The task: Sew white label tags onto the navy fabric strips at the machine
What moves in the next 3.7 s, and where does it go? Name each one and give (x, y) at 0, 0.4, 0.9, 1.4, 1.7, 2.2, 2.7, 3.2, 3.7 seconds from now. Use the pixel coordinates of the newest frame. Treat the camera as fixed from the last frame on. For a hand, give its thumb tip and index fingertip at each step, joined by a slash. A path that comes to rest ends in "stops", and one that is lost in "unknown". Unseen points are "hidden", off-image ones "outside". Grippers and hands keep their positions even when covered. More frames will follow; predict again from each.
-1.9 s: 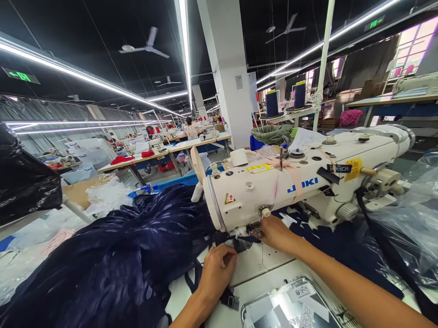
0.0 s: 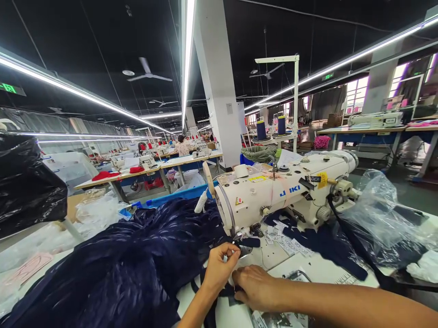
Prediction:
navy fabric strap with metal buckle: (220, 291) (221, 293) (220, 294) (210, 279) (210, 278) (212, 276) (211, 276) stops
white label tag: (231, 259) (233, 259) (242, 252) (249, 247) (258, 247) (249, 253) (249, 250) (250, 249) (254, 251)
left hand: (239, 252)/(240, 257) (238, 252)/(239, 256) (238, 253)/(240, 257) (244, 261)/(241, 248) (241, 257)/(242, 252) (242, 258)/(243, 253) (242, 257)/(244, 257) (242, 260)/(246, 260) (238, 259)/(242, 264)
right hand: (237, 300)/(238, 289) (243, 313)/(238, 299) (254, 269)/(259, 274) (249, 250)/(258, 257) (258, 248)/(266, 255) (254, 257)/(259, 260) (250, 254)/(256, 259) (256, 257)/(260, 259) (261, 257)/(263, 263)

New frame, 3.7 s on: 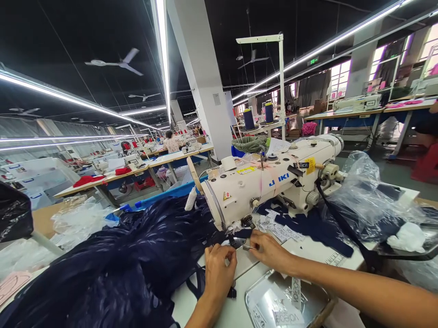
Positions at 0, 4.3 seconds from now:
left hand: (231, 255)/(236, 258) (229, 244)/(232, 242)
right hand: (254, 249)/(256, 255) (240, 236)/(235, 234)

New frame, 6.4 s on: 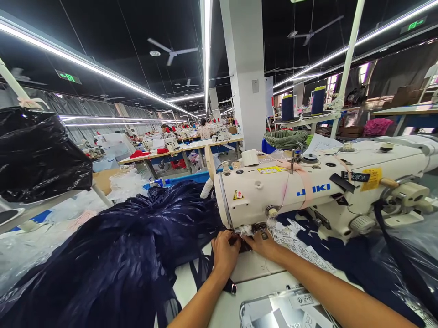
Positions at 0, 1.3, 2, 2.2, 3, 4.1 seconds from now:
navy fabric strap with metal buckle: (206, 269) (205, 268) (201, 271) (201, 271) (201, 271) (198, 275)
left hand: (236, 240)/(239, 239) (235, 241)/(239, 241) (270, 302)/(271, 320) (257, 274)/(264, 266) (244, 263)/(250, 271) (244, 265)/(247, 274)
right hand: (244, 236)/(239, 236) (246, 237)/(239, 236) (247, 255)/(247, 260) (271, 279)/(272, 286) (271, 244)/(271, 240) (257, 270)/(257, 271)

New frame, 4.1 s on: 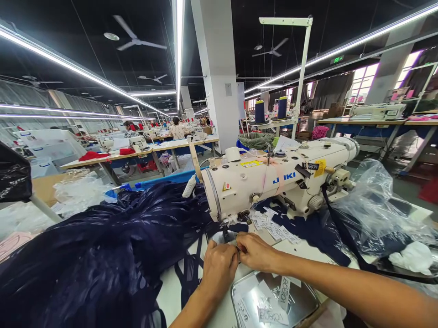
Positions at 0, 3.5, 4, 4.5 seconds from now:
navy fabric strap with metal buckle: (192, 270) (197, 262) (196, 260) (189, 263)
left hand: (232, 253)/(236, 261) (223, 232)/(226, 232) (222, 235)/(227, 231) (217, 234)/(221, 236)
right hand: (244, 256)/(245, 255) (231, 229)/(226, 227) (236, 228)/(231, 230) (238, 228)/(238, 233)

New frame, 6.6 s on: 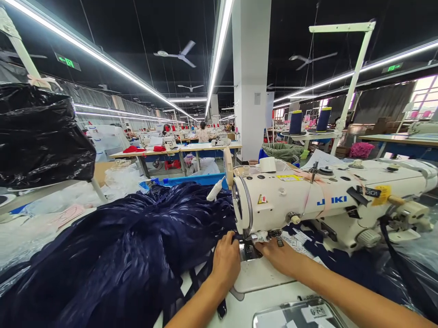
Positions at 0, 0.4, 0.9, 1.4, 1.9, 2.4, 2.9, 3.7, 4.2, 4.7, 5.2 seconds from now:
navy fabric strap with metal buckle: (205, 272) (207, 264) (218, 268) (219, 267) (219, 268) (219, 268) (220, 270) (222, 267) (221, 272) (222, 271) (211, 274)
left hand: (232, 248)/(239, 253) (233, 243)/(240, 247) (234, 241)/(244, 242) (235, 240)/(245, 239) (235, 240)/(244, 241) (237, 238)/(245, 241) (238, 238)/(248, 236) (234, 239)/(246, 234) (233, 241)/(245, 234) (237, 242)/(246, 235) (195, 242)/(196, 233)

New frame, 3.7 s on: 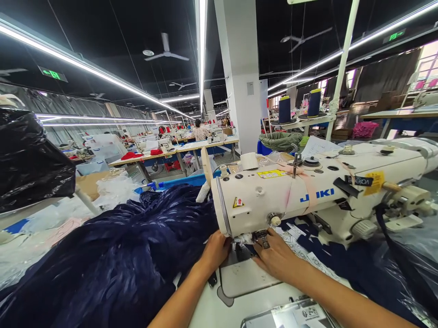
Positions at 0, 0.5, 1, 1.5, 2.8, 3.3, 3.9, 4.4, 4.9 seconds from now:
navy fabric strap with metal buckle: (211, 273) (211, 279) (211, 278) (197, 283) hidden hidden hidden hidden hidden
navy fabric strap: hidden hidden hidden outside (220, 280) (229, 279) (241, 277) (245, 277) (251, 275)
left hand: (225, 242)/(237, 235) (225, 244)/(237, 234) (228, 245)/(238, 236) (179, 252)/(181, 242) unknown
right hand: (253, 256)/(256, 248) (256, 254)/(258, 254) (257, 252)/(256, 250) (261, 251)/(256, 251) (194, 238)/(198, 234) (293, 224)/(291, 229) (276, 224)/(273, 228) (296, 234)/(295, 239) (286, 235)/(286, 235)

